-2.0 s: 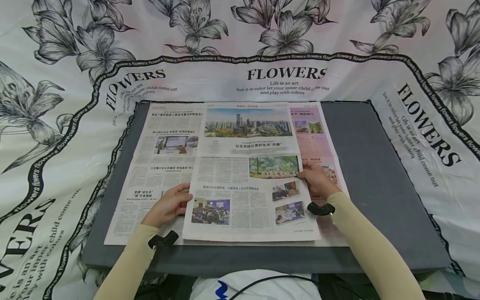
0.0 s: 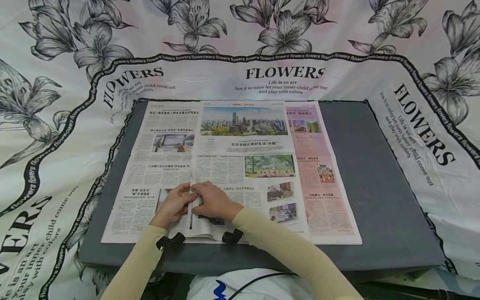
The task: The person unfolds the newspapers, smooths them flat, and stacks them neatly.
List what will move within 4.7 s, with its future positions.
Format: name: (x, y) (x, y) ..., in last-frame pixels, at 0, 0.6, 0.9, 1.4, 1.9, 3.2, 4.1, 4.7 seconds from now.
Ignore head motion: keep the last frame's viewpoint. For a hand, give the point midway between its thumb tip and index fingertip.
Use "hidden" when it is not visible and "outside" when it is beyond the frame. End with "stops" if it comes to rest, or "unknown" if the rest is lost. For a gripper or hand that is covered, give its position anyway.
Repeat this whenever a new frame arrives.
newspaper sheet with city skyline photos: (245, 165) (244, 165) (244, 165) (245, 165) (245, 165) (247, 164) (280, 165) (295, 163)
right hand: (196, 197) (199, 195) (200, 194) (202, 191) (207, 192) (261, 164) (354, 143) (406, 149)

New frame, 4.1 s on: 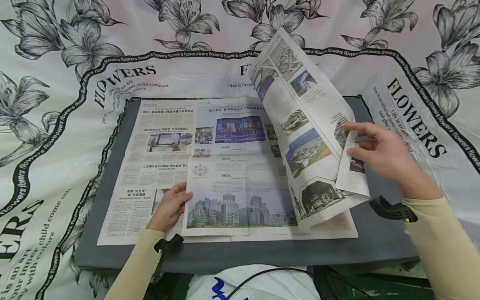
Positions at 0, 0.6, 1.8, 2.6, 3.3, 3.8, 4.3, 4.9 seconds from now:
newspaper sheet with city skyline photos: (276, 162) (290, 160) (269, 161) (248, 162) (233, 163) (229, 163) stops
left hand: (195, 187) (195, 187) (163, 180) (142, 187) (123, 196) (118, 197) stops
right hand: (348, 138) (399, 143) (383, 181) (354, 189) (336, 190) (333, 190) (331, 187) (343, 188)

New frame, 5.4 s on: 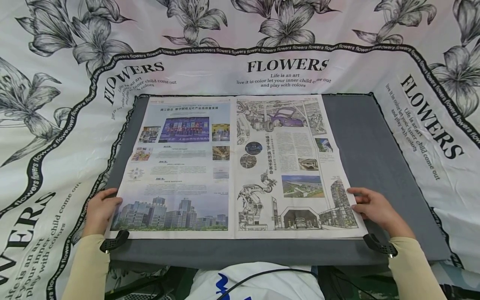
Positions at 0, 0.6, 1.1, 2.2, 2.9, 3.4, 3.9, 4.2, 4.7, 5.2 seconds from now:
left hand: (122, 193) (123, 194) (118, 187) (233, 164) (231, 168) (215, 162) (188, 156) (170, 154) (159, 155) (209, 157)
right hand: (352, 198) (353, 199) (358, 190) (245, 166) (242, 170) (268, 165) (307, 160) (315, 159) (322, 158) (291, 155)

